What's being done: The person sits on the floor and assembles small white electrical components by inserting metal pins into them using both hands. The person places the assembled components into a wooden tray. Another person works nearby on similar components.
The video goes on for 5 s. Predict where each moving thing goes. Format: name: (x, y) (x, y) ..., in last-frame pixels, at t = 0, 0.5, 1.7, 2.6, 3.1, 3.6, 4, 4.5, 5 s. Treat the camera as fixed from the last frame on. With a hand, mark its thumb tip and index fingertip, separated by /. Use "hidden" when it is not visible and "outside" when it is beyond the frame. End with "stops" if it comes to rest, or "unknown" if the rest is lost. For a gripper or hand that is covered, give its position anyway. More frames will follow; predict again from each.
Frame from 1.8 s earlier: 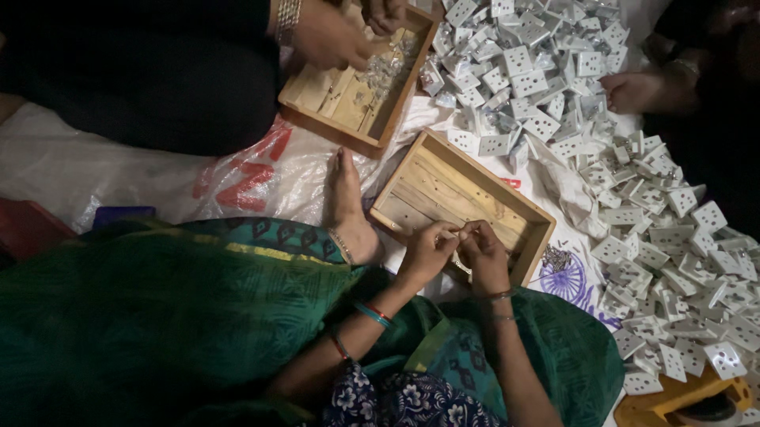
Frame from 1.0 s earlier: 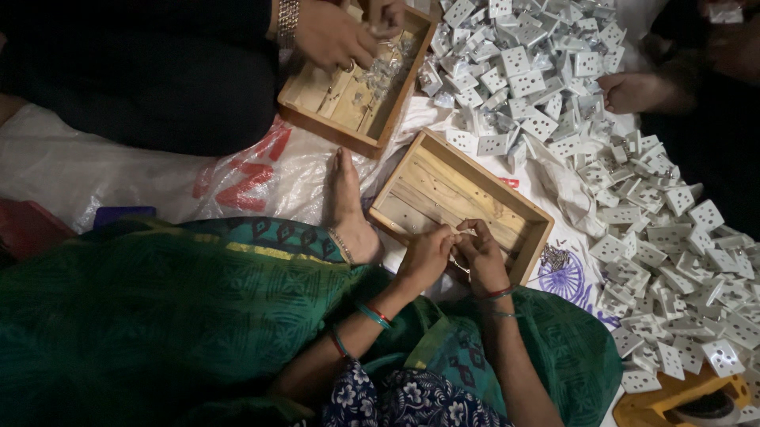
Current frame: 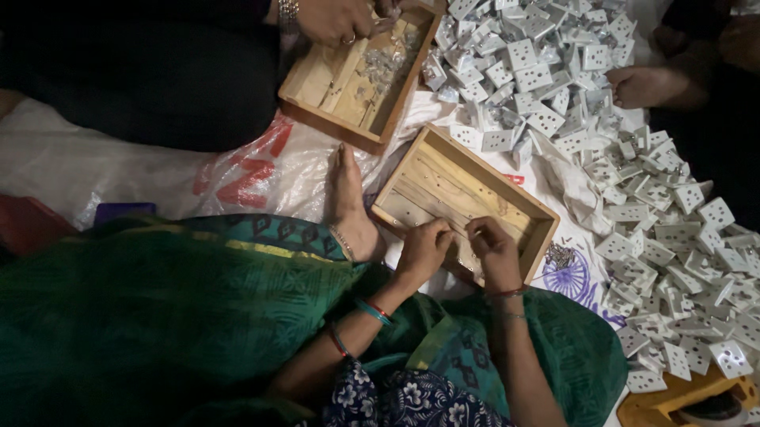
small brass metal parts: (455, 232) (454, 240) (456, 231) (449, 244) (448, 250) (460, 236) stops
left hand: (453, 232)/(449, 232) (453, 233)/(448, 233) (450, 229)/(447, 228) (445, 222)/(449, 230) (446, 225)/(451, 243) (462, 240)/(460, 242) (457, 234)/(454, 241) (454, 230)/(448, 233) (454, 230)/(449, 231)
right hand: (470, 237)/(467, 232) (453, 251)/(448, 243) (467, 238)/(463, 231) (445, 250)/(446, 243) (449, 239)/(447, 240) (465, 232)/(465, 234) (459, 236)/(458, 240) (478, 231)/(480, 225) (456, 250)/(453, 237)

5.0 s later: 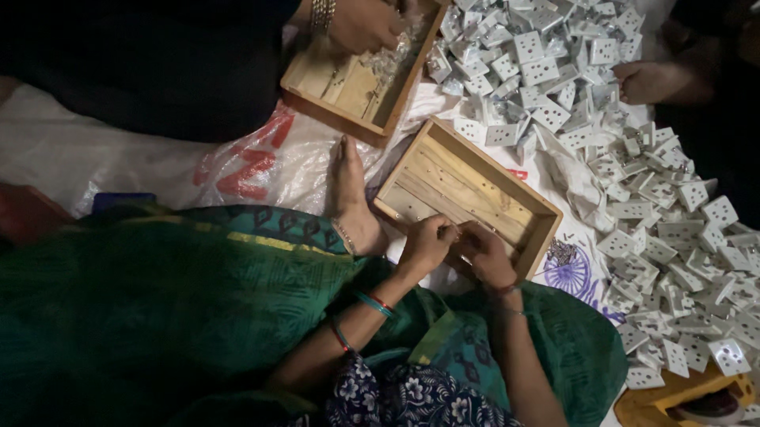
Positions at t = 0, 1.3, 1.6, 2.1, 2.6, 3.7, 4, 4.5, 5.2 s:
right hand: (459, 248)/(456, 235) (453, 243)/(452, 232) (448, 247)/(448, 241) (461, 238)/(468, 228) (454, 242)/(454, 233) (467, 233)/(468, 226) (469, 230)/(470, 222) (459, 236)/(456, 232) (456, 238)/(454, 231)

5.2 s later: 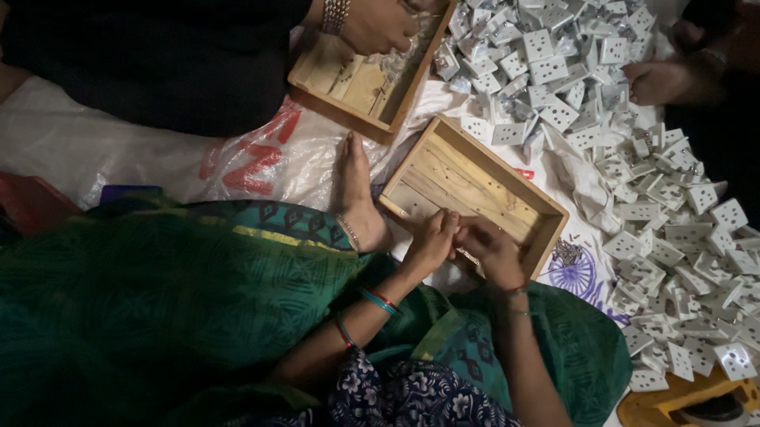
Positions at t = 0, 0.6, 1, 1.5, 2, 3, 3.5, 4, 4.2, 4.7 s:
left hand: (453, 216)/(458, 227) (457, 222)/(462, 237) (462, 228)/(462, 238) (460, 227)/(458, 234) (461, 227)/(456, 231) (459, 226)/(455, 229) (460, 227)/(458, 229) (458, 225)/(460, 232) (456, 221)/(459, 230) (455, 213)/(461, 224)
right hand: (461, 237)/(459, 230) (462, 238)/(462, 235) (468, 232)/(467, 232) (466, 235)/(469, 229) (474, 233)/(473, 224) (478, 228)/(477, 220) (469, 242)/(467, 233) (471, 231)/(470, 231) (490, 230)/(486, 222) (453, 243)/(450, 237)

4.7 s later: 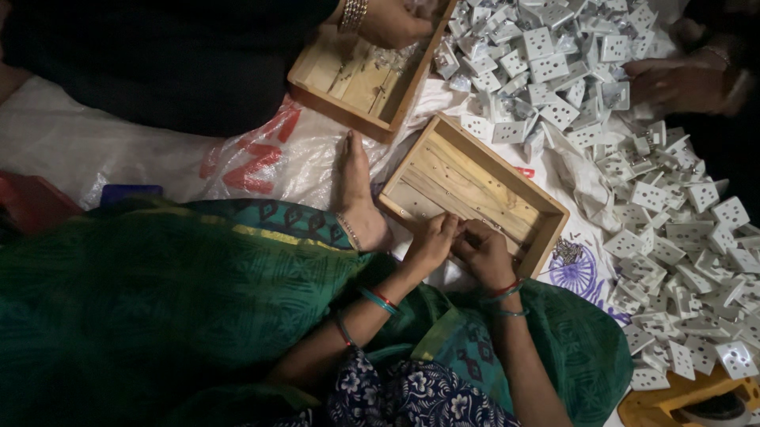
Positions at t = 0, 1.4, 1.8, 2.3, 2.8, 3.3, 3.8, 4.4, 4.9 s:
left hand: (455, 212)/(462, 223) (460, 224)/(458, 225) (459, 223)/(457, 225) (457, 222)/(459, 228) (454, 214)/(457, 225) (457, 218)/(460, 235) (468, 228)/(459, 235) (462, 228)/(464, 234) (460, 226)/(462, 240)
right hand: (453, 242)/(451, 235) (467, 241)/(466, 228) (471, 232)/(470, 224) (470, 229)/(468, 228) (449, 239)/(451, 236) (464, 234)/(463, 232) stops

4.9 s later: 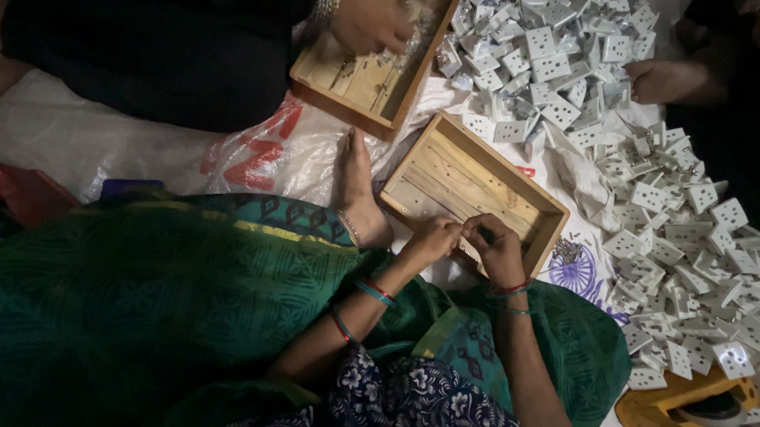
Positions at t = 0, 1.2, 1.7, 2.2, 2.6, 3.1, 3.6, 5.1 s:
small brass metal parts: (463, 230) (462, 231) (460, 231) (466, 228) (464, 228) (463, 228) (459, 224) (441, 238)
left hand: (462, 225)/(463, 239) (460, 226)/(459, 232) (458, 225)/(456, 234) (458, 225)/(455, 227) (462, 225)/(455, 228) (460, 223)/(454, 224) (456, 223)/(450, 222) (439, 214)/(444, 231)
right hand: (466, 233)/(467, 230) (464, 233)/(465, 232) (464, 236)/(465, 233) (467, 237)/(469, 228) (478, 234)/(479, 226) (458, 244)/(456, 238) (477, 228)/(477, 220) (443, 244)/(444, 232)

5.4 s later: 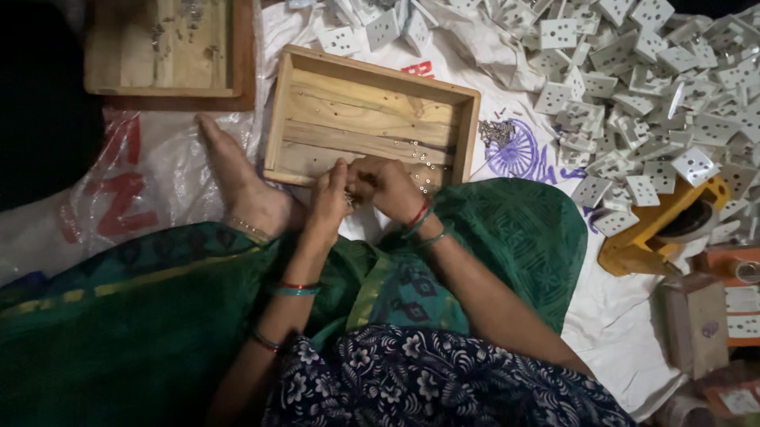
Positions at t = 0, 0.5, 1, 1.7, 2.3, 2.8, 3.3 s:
small brass metal parts: (350, 193) (355, 171) (357, 171) (353, 172) (353, 173) (352, 168) (342, 167)
left hand: (341, 163)/(358, 178) (353, 167)/(360, 173) (356, 168)/(364, 177) (349, 168)/(349, 171) (348, 166)/(348, 169) (345, 165)/(342, 168) (336, 164)/(338, 171)
right hand: (352, 189)/(351, 181) (356, 172)/(361, 170) (354, 170)/(353, 171) (358, 179)/(358, 174) (362, 187)/(358, 174) (368, 171)/(362, 154) (351, 179)/(345, 163)

